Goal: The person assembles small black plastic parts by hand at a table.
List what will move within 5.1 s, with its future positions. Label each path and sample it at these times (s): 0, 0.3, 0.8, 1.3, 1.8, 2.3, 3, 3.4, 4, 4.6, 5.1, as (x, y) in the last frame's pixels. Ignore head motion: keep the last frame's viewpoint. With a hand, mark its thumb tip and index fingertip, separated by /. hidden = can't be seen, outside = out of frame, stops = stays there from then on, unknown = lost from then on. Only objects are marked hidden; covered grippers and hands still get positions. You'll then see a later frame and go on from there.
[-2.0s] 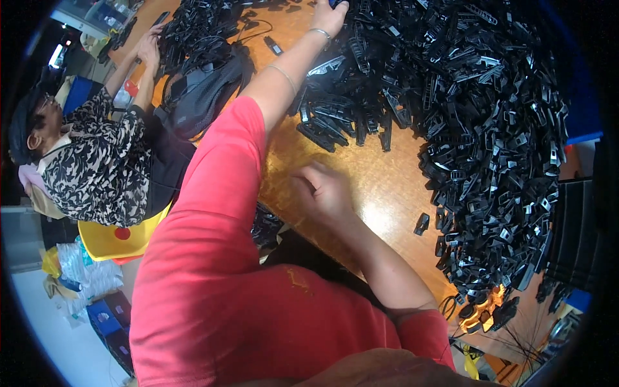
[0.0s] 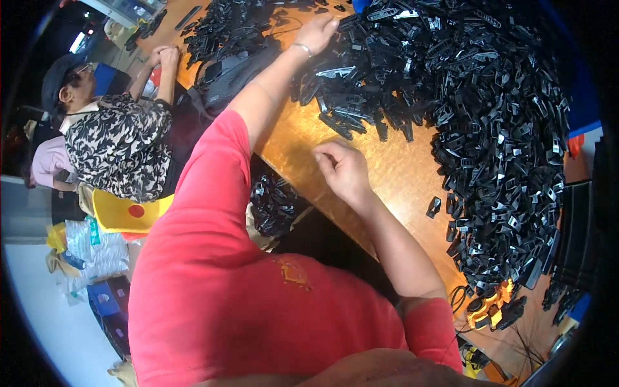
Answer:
short black plastic clip: (434, 206) (434, 206) (434, 206) (440, 195) (418, 200) (393, 206) (370, 188) (361, 185) hidden hidden hidden
long black plastic piece: hidden hidden hidden hidden hidden (346, 146) (348, 183) (350, 181) hidden hidden hidden
long black plastic piece: hidden hidden hidden hidden hidden hidden (340, 152) (340, 152) (340, 152) (361, 180) (354, 185)
short black plastic clip: hidden hidden hidden hidden hidden hidden hidden hidden (451, 220) (410, 191) (368, 210)
left hand: (340, 23)/(335, 15) (347, 42)/(341, 32) (330, 67)/(327, 55) (349, 110)/(343, 95) (352, 158)/(352, 151) (357, 172)/(343, 162) (344, 188)/(345, 176) (350, 189)/(348, 179) (332, 159)/(335, 143) (355, 185)/(361, 173) (360, 209)/(360, 204)
right hand: (318, 154)/(317, 151) (319, 153)/(317, 151) (392, 198)/(390, 194) (435, 194)/(438, 184) (423, 195)/(431, 195) (395, 211)/(397, 202) (372, 197)/(378, 184) (357, 191)/(367, 188) (447, 228)/(453, 215) (420, 200)/(418, 191) (368, 220)/(368, 203)

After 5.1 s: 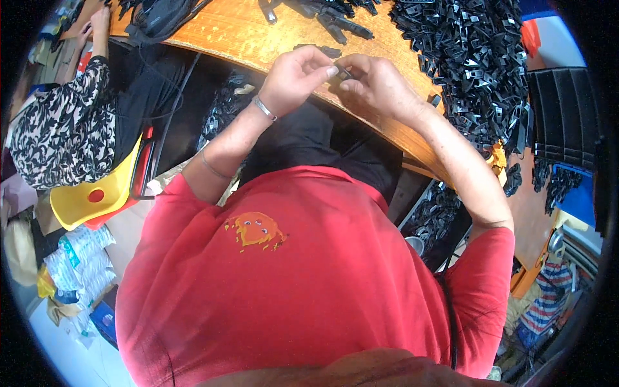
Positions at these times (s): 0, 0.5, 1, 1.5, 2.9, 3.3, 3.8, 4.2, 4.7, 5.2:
short black plastic clip: (342, 73) (331, 62) (333, 50) hidden hidden hidden hidden hidden hidden hidden
long black plastic piece: hidden hidden hidden hidden (322, 60) (265, 76) hidden hidden hidden hidden
short black plastic clip: hidden hidden hidden hidden (337, 60) (276, 75) hidden hidden hidden hidden
long black plastic piece: hidden hidden hidden (355, 28) (355, 28) (355, 28) (355, 33) (348, 56) (343, 56) (337, 56)
short black plastic clip: hidden hidden hidden hidden hidden hidden (414, 50) (394, 59) (361, 74) (351, 82)
left hand: (333, 71)/(332, 68) (324, 64)/(323, 63) (314, 53)/(311, 43) (251, 65)/(252, 56) (325, 65)/(319, 56) (254, 75)/(255, 65) (352, 35)/(353, 24) (343, 48)/(352, 39) (348, 74)/(351, 64) (348, 77)/(347, 82)
right hand: (345, 83)/(340, 68) (335, 73)/(339, 58) (339, 56)/(346, 53) (435, 95)/(424, 79) (340, 66)/(343, 60) (379, 68)/(386, 62) (414, 65)/(412, 58) (385, 75)/(386, 67) (366, 74)/(368, 69) (349, 94)/(355, 81)

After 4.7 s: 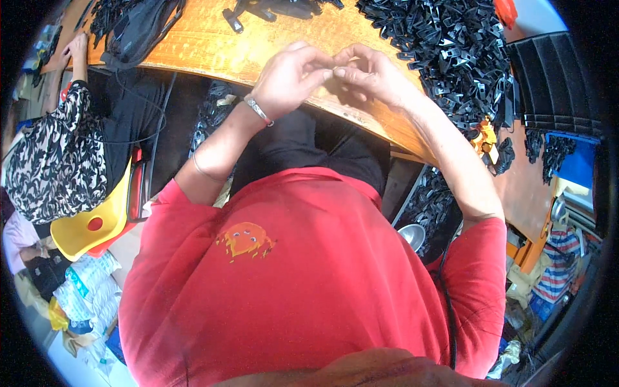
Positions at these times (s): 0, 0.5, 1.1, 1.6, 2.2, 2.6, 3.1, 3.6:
short black plastic clip: (334, 70) (324, 79) (325, 61) (312, 53) hidden hidden hidden hidden
long black plastic piece: (233, 20) (233, 20) (233, 20) (233, 20) (233, 24) (253, 35) (286, 51) (283, 52)
short black plastic clip: hidden hidden hidden hidden (382, 25) (360, 32) (340, 43) (338, 47)
left hand: (321, 72)/(322, 61) (321, 74)/(321, 79) (299, 61)/(296, 51) (308, 60)/(301, 52) (234, 32)/(234, 16) (259, 44)/(253, 29) (290, 59)/(283, 45) (279, 57)/(275, 41)
right hand: (338, 69)/(340, 63) (324, 91)/(328, 77) (329, 69)/(335, 62) (313, 59)/(316, 51) (393, 41)/(383, 28) (365, 39)/(359, 31) (351, 37)/(351, 28) (342, 48)/(335, 41)

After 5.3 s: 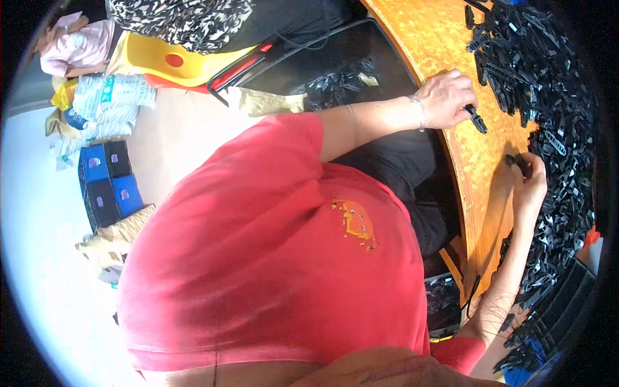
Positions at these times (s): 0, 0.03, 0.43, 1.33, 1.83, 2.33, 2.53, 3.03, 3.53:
long black plastic piece: (476, 118) (476, 118) (472, 115) (465, 110) hidden hidden hidden hidden hidden
short black plastic clip: (519, 164) (520, 163) (484, 149) (474, 119) hidden hidden hidden hidden hidden
long black plastic piece: hidden hidden hidden hidden (480, 75) (476, 115) (469, 115) (469, 114) (412, 84)
short black plastic clip: hidden hidden (515, 163) (515, 163) (509, 155) (492, 161) (489, 156) (486, 128) (425, 91)
left hand: (467, 117)/(471, 107) (467, 117)/(471, 107) (462, 113)/(467, 103) (462, 114)/(464, 105) (471, 73)/(486, 71) (470, 114)/(479, 108) (464, 115)/(472, 104) (464, 117)/(466, 107) (417, 72)/(425, 67)
right hand: (518, 167)/(524, 156) (517, 166)/(523, 155) (481, 158)/(486, 146) (470, 126)/(477, 120) (509, 168)/(509, 153) (486, 163)/(493, 155) (485, 159)/(490, 150) (479, 133)/(485, 128) (506, 182)/(508, 173)

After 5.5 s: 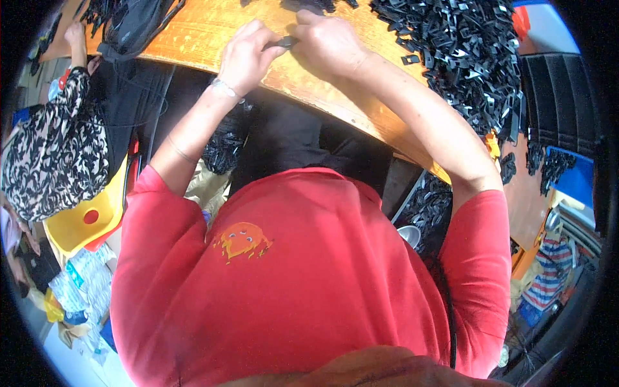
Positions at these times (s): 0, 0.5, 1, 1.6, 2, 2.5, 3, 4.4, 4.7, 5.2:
long black plastic piece: hidden hidden (295, 25) (289, 50) (289, 50) (280, 47) (260, 63) hidden hidden hidden
short black plastic clip: hidden (412, 54) (388, 53) (320, 50) (314, 48) (299, 45) (273, 62) hidden hidden hidden
long black plastic piece: hidden hidden hidden hidden hidden hidden hidden (312, 50) (303, 52) (298, 50)
short black plastic clip: hidden hidden hidden hidden hidden hidden hidden (358, 56) (322, 51) (310, 48)
left hand: (282, 49)/(275, 43) (285, 28)/(292, 11) (292, 34)/(286, 29) (282, 56)/(278, 46) (285, 56)/(280, 46) (283, 51)/(274, 44) (246, 71)/(242, 64) (307, 56)/(307, 42) (304, 58)/(300, 47) (306, 56)/(297, 48)
right hand: (301, 49)/(306, 44) (420, 72)/(412, 56) (385, 58)/(388, 50) (329, 59)/(329, 50) (315, 58)/(320, 47) (306, 49)/(309, 38) (330, 57)/(333, 41) (363, 66)/(362, 57) (325, 56)/(327, 44) (313, 54)/(316, 47)

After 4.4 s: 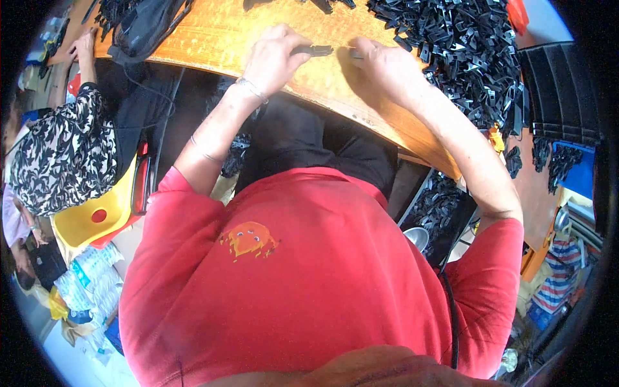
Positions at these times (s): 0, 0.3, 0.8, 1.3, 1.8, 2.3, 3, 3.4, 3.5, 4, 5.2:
long black plastic piece: (311, 50) (303, 52) (298, 50) hidden hidden hidden hidden hidden hidden hidden hidden
short black plastic clip: (356, 54) (322, 51) (310, 48) hidden hidden hidden hidden hidden hidden hidden hidden
long black plastic piece: hidden hidden hidden hidden outside (327, 49) (306, 47) (296, 52) (272, 66) hidden hidden
short black plastic clip: hidden hidden hidden (403, 36) (380, 49) (373, 56) (327, 45) (308, 51) (286, 66) hidden hidden
long black plastic piece: hidden hidden hidden hidden (326, 10) (326, 10) (326, 10) (326, 10) (326, 10) (329, 14) (318, 43)
short black plastic clip: hidden hidden hidden hidden hidden hidden hidden hidden hidden (383, 24) (339, 41)
left hand: (307, 56)/(306, 43) (305, 58)/(300, 48) (306, 56)/(298, 48) (267, 21)/(274, 6) (299, 11)/(304, 3) (327, 52)/(333, 43) (301, 52)/(298, 42) (290, 57)/(285, 50) (262, 71)/(261, 62) (320, 18)/(328, 5) (314, 49)/(310, 41)
right hand: (361, 64)/(360, 55) (324, 56)/(325, 44) (313, 54)/(316, 47) (400, 51)/(401, 36) (385, 56)/(382, 45) (382, 63)/(382, 55) (329, 55)/(331, 43) (315, 54)/(315, 47) (333, 54)/(331, 49) (388, 36)/(383, 27) (342, 48)/(344, 38)

